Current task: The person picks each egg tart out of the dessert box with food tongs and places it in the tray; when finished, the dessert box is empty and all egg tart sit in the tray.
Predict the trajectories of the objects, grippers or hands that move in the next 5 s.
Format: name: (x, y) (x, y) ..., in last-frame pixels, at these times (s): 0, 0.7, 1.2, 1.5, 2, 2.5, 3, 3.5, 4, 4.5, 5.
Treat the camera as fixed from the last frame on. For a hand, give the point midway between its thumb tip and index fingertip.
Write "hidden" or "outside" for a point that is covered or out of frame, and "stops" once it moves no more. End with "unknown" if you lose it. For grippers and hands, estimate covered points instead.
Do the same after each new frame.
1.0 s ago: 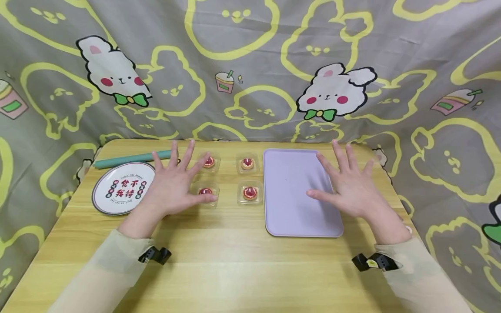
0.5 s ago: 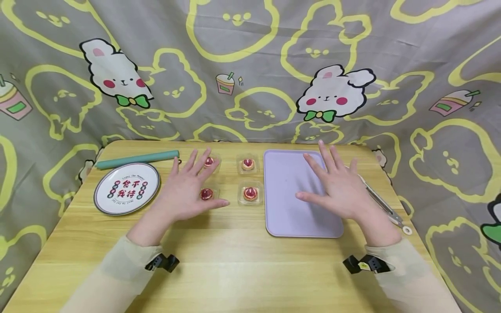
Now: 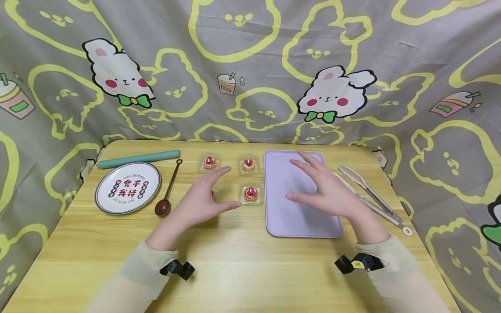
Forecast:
left hand: (235, 186) (242, 192) (244, 192) (246, 191) (246, 192) (248, 193) (249, 195) stops
right hand: (290, 177) (274, 185) (266, 188) (261, 189) (255, 190) stops

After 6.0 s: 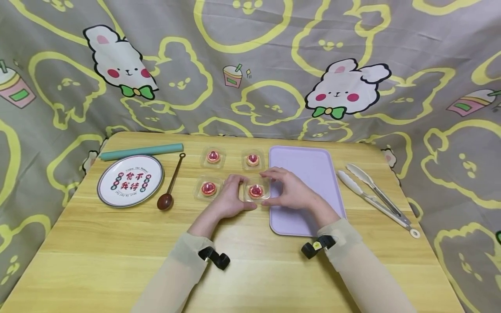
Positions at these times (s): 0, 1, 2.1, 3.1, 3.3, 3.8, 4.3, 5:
right hand: (261, 190) (270, 190) (267, 201) (268, 196) (269, 196) (270, 190) (268, 192) (265, 194)

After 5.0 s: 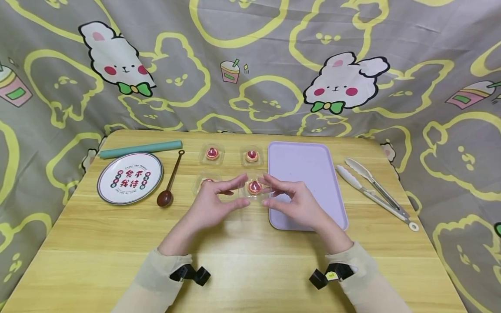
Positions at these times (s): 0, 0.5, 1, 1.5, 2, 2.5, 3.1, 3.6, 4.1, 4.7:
clear plastic dome lid: (255, 189) (253, 195) (252, 204) (253, 211) (254, 214) stops
left hand: (249, 189) (247, 194) (246, 204) (246, 212) (247, 216) (247, 216) (220, 200) (202, 185) (205, 185) (206, 191)
right hand: (263, 190) (262, 196) (260, 205) (261, 212) (259, 217) (259, 218) (254, 205) (223, 185) (212, 185) (210, 194)

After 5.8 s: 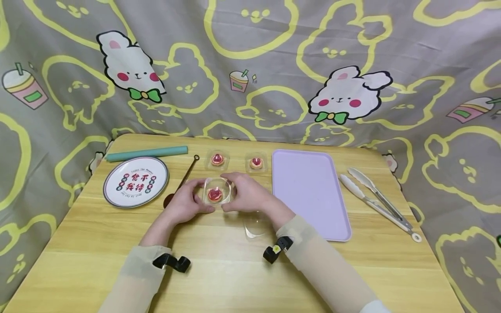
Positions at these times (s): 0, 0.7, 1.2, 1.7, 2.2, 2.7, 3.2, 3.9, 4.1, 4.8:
clear plastic dome lid: (217, 191) (235, 193) (254, 192) (258, 192) (259, 193) (257, 195) (257, 196) (253, 202) (247, 204) (224, 212)
left hand: (210, 195) (227, 192) (247, 192) (251, 191) (251, 192) (250, 195) (245, 192) (246, 201) (240, 205) (216, 217)
right hand: (221, 192) (241, 190) (258, 192) (266, 194) (268, 194) (268, 194) (267, 195) (262, 202) (256, 206) (232, 217)

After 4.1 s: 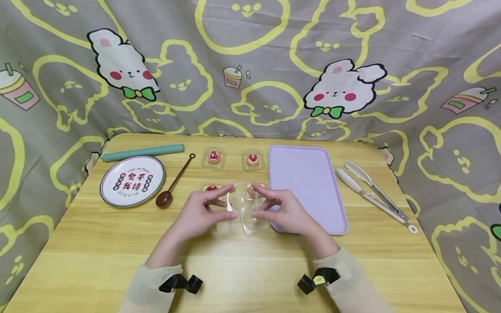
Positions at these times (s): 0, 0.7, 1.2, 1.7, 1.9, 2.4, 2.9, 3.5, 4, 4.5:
clear plastic dome lid: (243, 201) (220, 209) (217, 220) stops
left hand: (235, 202) (213, 214) (207, 223) (207, 222) (205, 220) (209, 203) (233, 169) (244, 159) (250, 159) (250, 163)
right hand: (252, 202) (228, 213) (226, 223) (226, 224) (227, 223) (241, 209) (261, 173) (262, 157) (257, 159) (257, 163)

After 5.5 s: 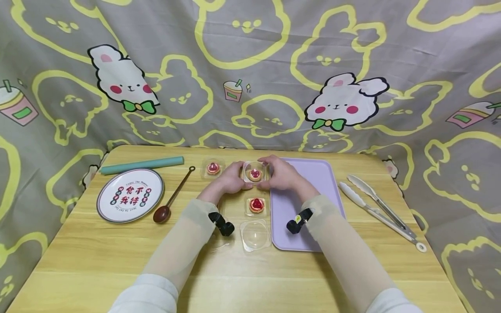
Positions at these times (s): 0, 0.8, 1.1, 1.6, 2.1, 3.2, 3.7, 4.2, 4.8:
clear plastic dome lid: (254, 171) (257, 170) (256, 176) (253, 190) (255, 200) (255, 203) (252, 203) (242, 207) (207, 219)
left hand: (250, 176) (248, 171) (253, 172) (250, 188) (248, 195) (243, 196) (246, 202) (235, 205) (200, 215)
right hand: (259, 174) (261, 171) (261, 176) (258, 188) (262, 194) (263, 196) (260, 200) (252, 204) (217, 211)

